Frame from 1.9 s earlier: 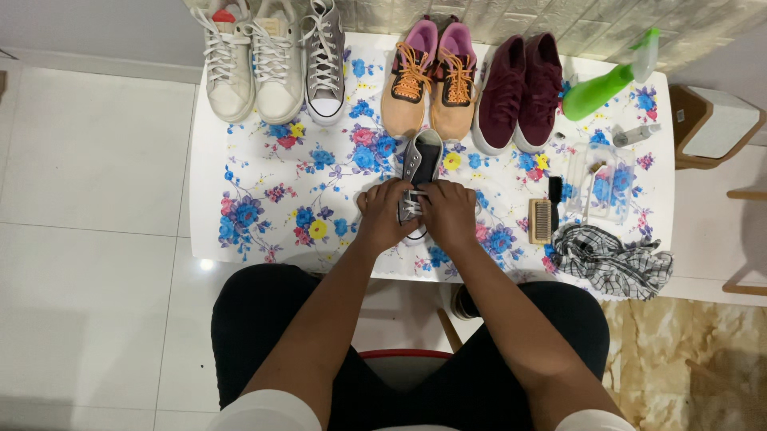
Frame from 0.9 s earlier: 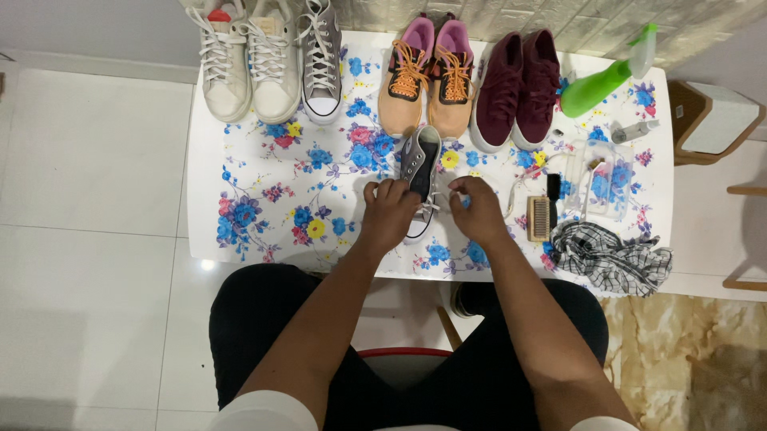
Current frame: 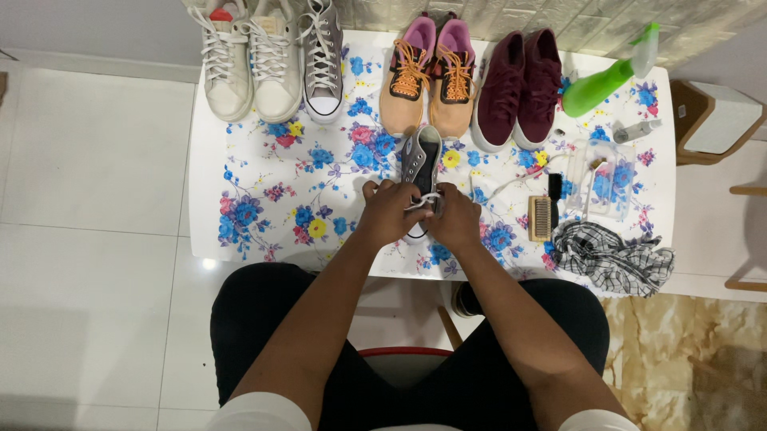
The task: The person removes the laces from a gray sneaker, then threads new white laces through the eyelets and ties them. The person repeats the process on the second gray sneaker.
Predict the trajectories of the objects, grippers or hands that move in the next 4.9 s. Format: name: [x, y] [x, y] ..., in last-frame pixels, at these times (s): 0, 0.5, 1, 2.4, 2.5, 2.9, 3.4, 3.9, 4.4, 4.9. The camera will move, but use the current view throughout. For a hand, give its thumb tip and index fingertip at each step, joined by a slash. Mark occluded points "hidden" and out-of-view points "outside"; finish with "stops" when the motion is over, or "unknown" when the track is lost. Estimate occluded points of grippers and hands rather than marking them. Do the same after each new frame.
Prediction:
white shoelace: [424, 201] [413, 193] [421, 197] [415, 197] [416, 197] [404, 193] [415, 206] [421, 206] [418, 208] [414, 208]
left hand: [423, 213]/[416, 195] [377, 177]/[384, 184] [414, 198]/[407, 193] [406, 200]/[401, 188] [401, 197]/[399, 195] [349, 185]/[354, 180] [377, 183]/[375, 162] [417, 215]/[420, 191] [409, 206]/[412, 199] [406, 206]/[405, 205]
right hand: [425, 207]/[439, 189] [422, 204]/[438, 193] [422, 204]/[439, 194] [424, 204]/[441, 192] [425, 203]/[441, 192] [425, 205]/[443, 192] [431, 201]/[438, 202] [441, 209]/[434, 191] [425, 217]/[424, 203] [425, 210]/[425, 203]

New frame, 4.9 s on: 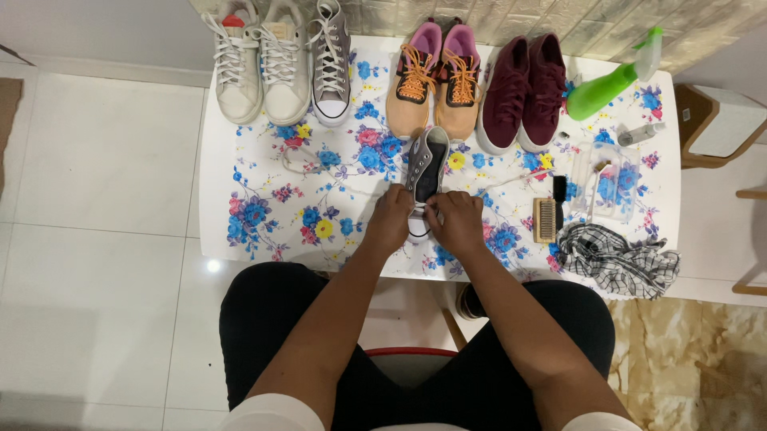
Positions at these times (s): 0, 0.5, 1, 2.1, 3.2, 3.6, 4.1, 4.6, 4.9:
white shoelace: [419, 208] [420, 205] [420, 207] [443, 203] [433, 200] [457, 201] [441, 205] [415, 199] [429, 202]
left hand: [411, 206]/[410, 205] [418, 209]/[414, 198] [415, 204]/[410, 202] [415, 205]/[407, 203] [413, 209]/[404, 208] [413, 207]/[403, 208] [415, 204]/[416, 200] [371, 186]/[365, 182] [413, 197]/[407, 176]
right hand: [430, 210]/[430, 203] [430, 210]/[434, 205] [427, 214]/[432, 209] [500, 193]/[505, 194] [446, 202]/[442, 185] [471, 190]/[474, 188] [436, 214]/[443, 212] [426, 215]/[434, 221] [428, 216]/[434, 219]

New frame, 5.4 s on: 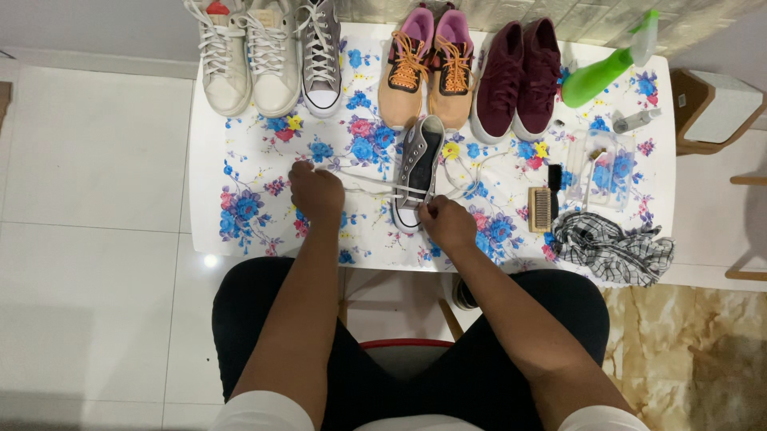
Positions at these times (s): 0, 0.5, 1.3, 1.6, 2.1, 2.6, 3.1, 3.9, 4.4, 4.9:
white shoelace: [398, 189] [410, 192] [429, 202] [445, 195] [431, 203] [451, 180] [462, 189] [469, 183] [493, 184] [479, 176]
left hand: [311, 170]/[315, 172] [390, 187]/[387, 190] [417, 211]/[419, 178] [416, 213]/[417, 181] [417, 214]/[419, 181] [417, 215]/[417, 183] [416, 214]/[416, 183] [417, 217]/[409, 176] [422, 222]/[414, 177] [422, 213]/[391, 165]
right hand: [420, 209]/[428, 214] [421, 210]/[429, 214] [434, 204]/[438, 203] [505, 195]/[511, 195] [442, 205]/[441, 201] [443, 204]/[439, 184] [486, 207]/[488, 198] [481, 195]/[477, 195] [566, 181]/[564, 186] [469, 209]/[487, 175]

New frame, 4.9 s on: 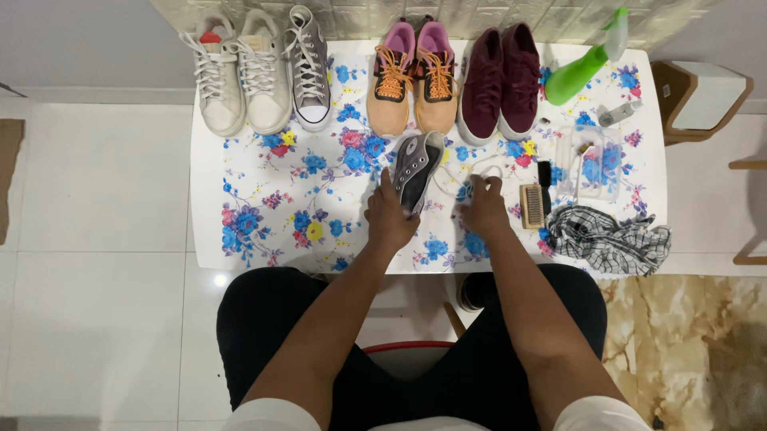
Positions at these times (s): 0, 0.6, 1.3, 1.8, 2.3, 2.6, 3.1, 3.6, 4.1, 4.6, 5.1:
gray high-top sneaker: [413, 175] [430, 184] [424, 192] [425, 189] [424, 186] [423, 187] [425, 188] [418, 189] [396, 179] [361, 191] [364, 190]
white shoelace: [469, 177] [490, 179] [360, 182] [381, 191] [371, 186] [369, 187] [361, 193] [337, 198] [296, 208] [285, 210] [285, 210]
left hand: [414, 216]/[381, 171] [436, 218]/[411, 183] [335, 185]/[337, 176] [382, 219]/[385, 185] [395, 219]/[400, 202] [394, 214]/[400, 188] [360, 218]/[357, 214] [356, 207]/[344, 182] [313, 204]/[308, 200] [336, 186]/[337, 174] [345, 191]/[343, 185]
right hand: [461, 209]/[477, 176] [486, 184]/[481, 184] [427, 198]/[420, 173] [423, 189]/[463, 165] [420, 207]/[424, 207] [417, 185]/[443, 186] [410, 203]/[444, 184] [399, 205]/[430, 190] [381, 196]/[412, 177] [345, 208]/[379, 182] [392, 154]/[391, 136]

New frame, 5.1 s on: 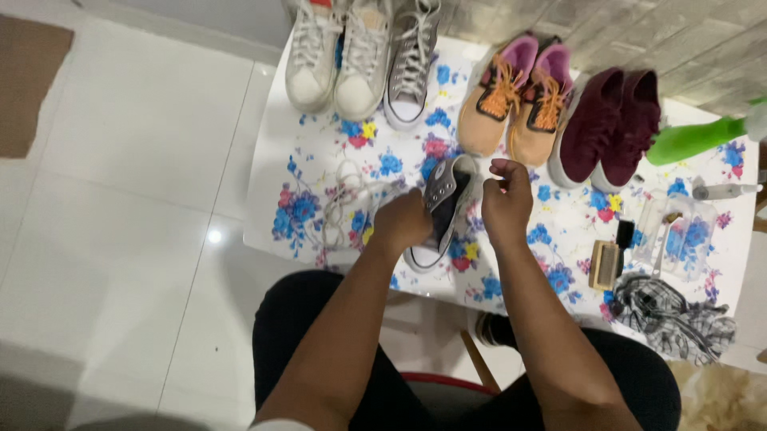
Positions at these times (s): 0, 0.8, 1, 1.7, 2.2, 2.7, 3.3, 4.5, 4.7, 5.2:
gray high-top sneaker: [411, 67] [409, 71] [407, 72] [473, 96] [562, 319] [547, 289] [505, 224] stops
white shoelace: [412, 54] [412, 46] [411, 45] [497, 51] [578, 297] [560, 268] [508, 217] stops
left hand: [426, 209]/[420, 200] [434, 188]/[438, 192] [430, 186]/[437, 189] [409, 167]/[416, 165] [485, 245]/[491, 237] [494, 294]/[507, 260] [481, 250]/[489, 207] [488, 248]/[500, 211] stops
right hand: [489, 184]/[492, 163] [392, 49]/[436, 36] [391, 51]/[429, 49] [464, 67]/[506, 43] [554, 304]/[593, 270] [539, 275]/[581, 249] [501, 244]/[527, 205] [523, 221]/[526, 220] [519, 234]/[522, 236] [515, 244]/[514, 254]

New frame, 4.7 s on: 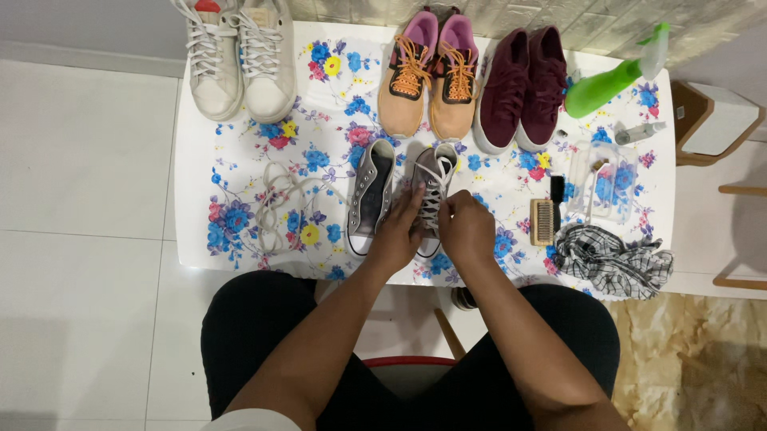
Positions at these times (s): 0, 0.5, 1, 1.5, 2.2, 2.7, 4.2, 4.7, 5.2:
white shoelace: [435, 188] [436, 190] [435, 186] [434, 186] [418, 194] [421, 193] [441, 187] [438, 189] [434, 190]
left hand: [421, 223]/[425, 184] [423, 225]/[426, 185] [424, 223]/[424, 184] [422, 227]/[424, 183] [424, 218]/[424, 183] [424, 219]/[428, 182] [431, 193]/[445, 163] [427, 190]/[430, 168] [422, 194]/[429, 170]
right hand: [446, 204]/[450, 206] [440, 214]/[443, 224] [431, 210]/[435, 206] [433, 202]/[434, 206] [442, 193]/[446, 169] [448, 183]/[445, 177] [442, 183]/[449, 154] [458, 177]/[455, 170] [439, 207]/[435, 207]

